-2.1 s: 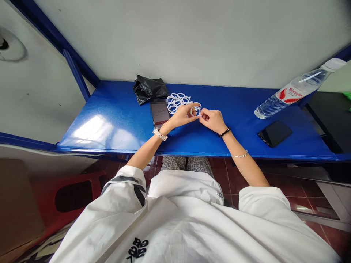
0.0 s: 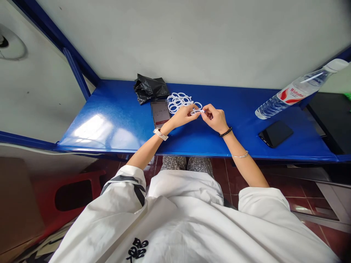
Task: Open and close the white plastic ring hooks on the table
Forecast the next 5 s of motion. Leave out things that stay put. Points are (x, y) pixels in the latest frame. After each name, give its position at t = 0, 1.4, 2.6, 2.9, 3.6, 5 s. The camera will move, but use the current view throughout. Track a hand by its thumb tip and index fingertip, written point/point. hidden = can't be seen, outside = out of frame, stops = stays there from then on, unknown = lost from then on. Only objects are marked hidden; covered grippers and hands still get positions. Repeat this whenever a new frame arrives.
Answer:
left hand: (201, 113)/(198, 113) (201, 115)/(197, 111) (203, 107)/(196, 122) (201, 107)/(191, 122) (202, 106)/(190, 121) (204, 106)/(191, 115)

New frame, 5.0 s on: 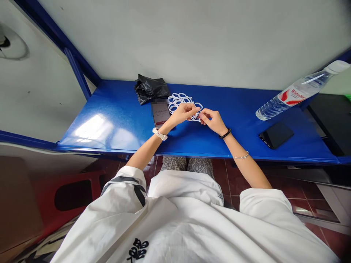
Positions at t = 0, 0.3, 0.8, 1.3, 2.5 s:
right hand: (197, 114)/(199, 120) (202, 109)/(202, 114) (202, 109)/(203, 112) (201, 110)/(203, 116) (195, 117)/(201, 123)

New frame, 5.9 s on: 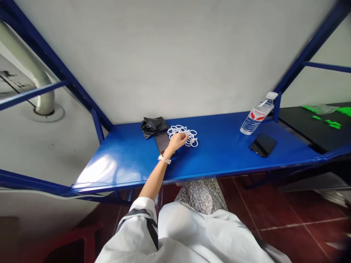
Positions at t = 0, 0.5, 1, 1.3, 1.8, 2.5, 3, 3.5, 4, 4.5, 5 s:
white plastic ring hook: (187, 136) (188, 135) (185, 135) (186, 135) (192, 136) (198, 133) (207, 132) stops
white plastic ring hook: (194, 143) (194, 143) (194, 143) (194, 143) (194, 143) (194, 143) (193, 143) (194, 138) (194, 137) (196, 136) (207, 129)
left hand: (188, 135)/(183, 141) (189, 135)/(183, 141) (185, 133)/(180, 139) (186, 135)/(182, 141) (196, 138)/(192, 139) (193, 133)/(195, 136) (190, 139)/(189, 143) (197, 137)/(193, 142) (196, 134)/(193, 142) (195, 132)/(189, 140) (189, 134)/(191, 134)

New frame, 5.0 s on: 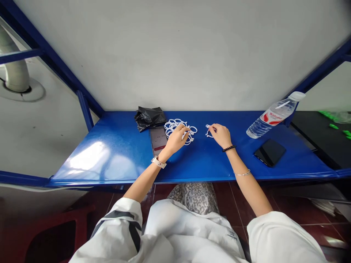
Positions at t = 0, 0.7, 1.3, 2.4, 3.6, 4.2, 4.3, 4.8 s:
white plastic ring hook: (186, 134) (194, 136) (196, 138) (194, 135) (196, 137) (197, 140) (197, 140) (211, 132)
left hand: (189, 132)/(191, 132) (198, 138)/(192, 142) (199, 135)/(191, 144) (200, 133)/(194, 140) (200, 134)/(198, 142) (198, 134)/(192, 143) (199, 134)/(194, 143) (187, 137)/(187, 137)
right hand: (209, 126)/(208, 132) (195, 136)/(194, 136) (198, 134)/(202, 143) (197, 134)/(196, 139) (196, 133)/(195, 137) (197, 135)/(193, 137) (199, 133)/(195, 136) (210, 128)/(209, 130)

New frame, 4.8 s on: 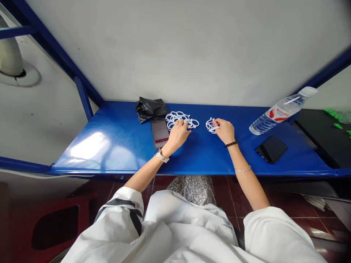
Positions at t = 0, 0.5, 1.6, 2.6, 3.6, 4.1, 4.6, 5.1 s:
white plastic ring hook: hidden (189, 125) (202, 130) (210, 125) hidden hidden hidden hidden
white plastic ring hook: hidden hidden hidden (177, 123) (202, 134) (217, 127) hidden hidden
white plastic ring hook: hidden hidden hidden hidden hidden (183, 130) (184, 130) (191, 124)
left hand: (189, 131)/(189, 131) (190, 128)/(189, 131) (200, 129)/(200, 130) (178, 122)/(180, 125) (201, 128)/(193, 138) (186, 132)/(181, 134) (179, 132)/(181, 137) (190, 127)/(188, 131)
right hand: (213, 122)/(211, 125) (216, 125)/(215, 117) (205, 122)/(212, 133) (208, 123)/(207, 127) (208, 130)/(209, 136) (216, 122)/(214, 124) (209, 125)/(207, 127) (197, 132)/(192, 126)

